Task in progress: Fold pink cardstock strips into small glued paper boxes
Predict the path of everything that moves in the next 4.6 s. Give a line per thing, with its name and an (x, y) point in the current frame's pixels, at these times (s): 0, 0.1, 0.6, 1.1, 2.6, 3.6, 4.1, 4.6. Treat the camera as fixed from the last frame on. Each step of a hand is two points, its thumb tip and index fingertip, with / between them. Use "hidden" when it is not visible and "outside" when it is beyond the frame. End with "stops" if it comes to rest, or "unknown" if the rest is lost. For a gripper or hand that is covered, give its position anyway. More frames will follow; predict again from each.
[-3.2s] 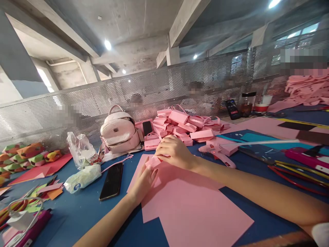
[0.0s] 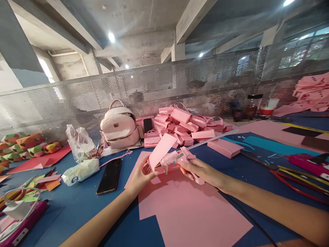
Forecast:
pink hot glue gun: (180, 158) (180, 158) (183, 157) (186, 157) (193, 156) (208, 139) (213, 152) (212, 153)
right hand: (179, 161)/(185, 174) (180, 161)/(186, 174) (184, 160)/(191, 174) (187, 160)/(195, 174) (193, 159)/(202, 174) (202, 147)/(208, 153) (207, 160)/(216, 164) (225, 178)/(219, 177)

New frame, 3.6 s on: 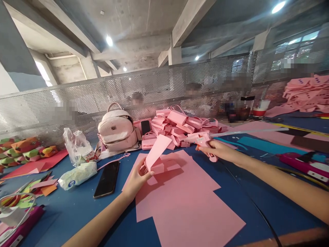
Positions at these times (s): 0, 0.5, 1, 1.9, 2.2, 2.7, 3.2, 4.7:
pink cardstock box piece: (157, 156) (157, 155) (157, 157) (158, 164) (157, 166) (156, 166) (156, 169) (153, 168)
pink hot glue gun: (202, 140) (208, 152) (205, 153) stops
left hand: (155, 170)/(152, 156) (155, 170)/(152, 156) (154, 170)/(152, 157) (149, 168)/(144, 153) (148, 168)/(146, 153) (146, 167)/(145, 153) (145, 165)/(144, 154) (143, 164)/(144, 153)
right hand: (197, 148)/(203, 153) (202, 160)/(211, 164) (218, 177)/(213, 177) (163, 156)/(159, 159) (162, 158)/(158, 159) (161, 162)/(159, 164) (162, 163)/(161, 166) (161, 166)/(157, 168)

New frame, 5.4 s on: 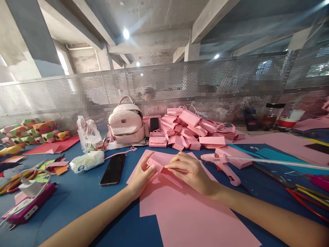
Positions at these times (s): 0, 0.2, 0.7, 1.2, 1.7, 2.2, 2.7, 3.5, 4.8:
pink cardstock box piece: (161, 165) (161, 164) (162, 164) (163, 167) (163, 167) (163, 167) (162, 166) (171, 178) (170, 178)
left hand: (156, 163)/(154, 151) (156, 165)/(153, 150) (156, 165)/(150, 151) (154, 163)/(152, 151) (154, 164)/(152, 151) (154, 164)/(153, 151) (154, 163)/(154, 150) (158, 171)/(157, 152) (158, 171)/(159, 154)

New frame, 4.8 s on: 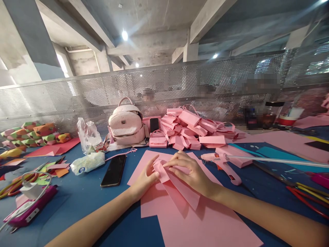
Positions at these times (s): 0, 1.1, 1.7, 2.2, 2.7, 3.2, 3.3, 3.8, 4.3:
pink cardstock box piece: (171, 178) (170, 178) (170, 178) (167, 177) (163, 165) (164, 164) (164, 164) (162, 165) (161, 157)
left hand: (158, 172)/(160, 154) (158, 171)/(159, 154) (156, 168)/(159, 155) (155, 165)/(161, 157) (156, 163)/(154, 153) (160, 171)/(156, 154) (159, 172)/(160, 160) (158, 171)/(162, 164) (151, 163)/(154, 158)
right hand: (170, 167)/(165, 168) (172, 166)/(160, 163) (173, 166)/(163, 167) (174, 168)/(165, 168) (171, 165)/(167, 165) (172, 161)/(171, 164) (172, 162)/(171, 164) (173, 163)/(169, 164) (171, 167)/(167, 163)

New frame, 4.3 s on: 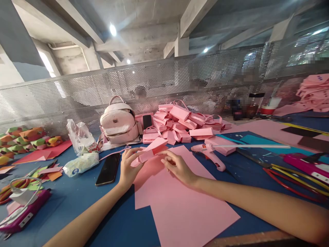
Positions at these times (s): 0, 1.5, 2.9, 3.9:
left hand: (144, 158)/(146, 153) (152, 167)/(155, 159) (151, 167)/(154, 161) (150, 165)/(151, 165)
right hand: (162, 160)/(159, 156) (158, 160)/(160, 165) stops

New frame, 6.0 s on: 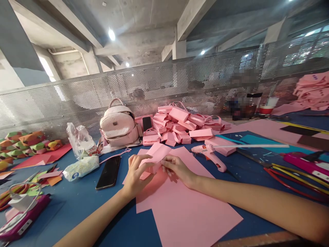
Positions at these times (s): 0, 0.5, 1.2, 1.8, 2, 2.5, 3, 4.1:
left hand: (152, 169)/(155, 165) (152, 168)/(153, 165) (152, 168)/(156, 163) (150, 167)/(151, 166) (150, 167)/(151, 159) (147, 165)/(150, 162) (154, 170)/(156, 160) (156, 171)/(141, 146)
right hand: (160, 160)/(163, 167) (161, 159)/(165, 166) (160, 161)/(164, 168) (162, 156)/(166, 166) (163, 156)/(165, 166) (163, 157)/(166, 161) (161, 160)/(163, 163) (160, 167)/(162, 168)

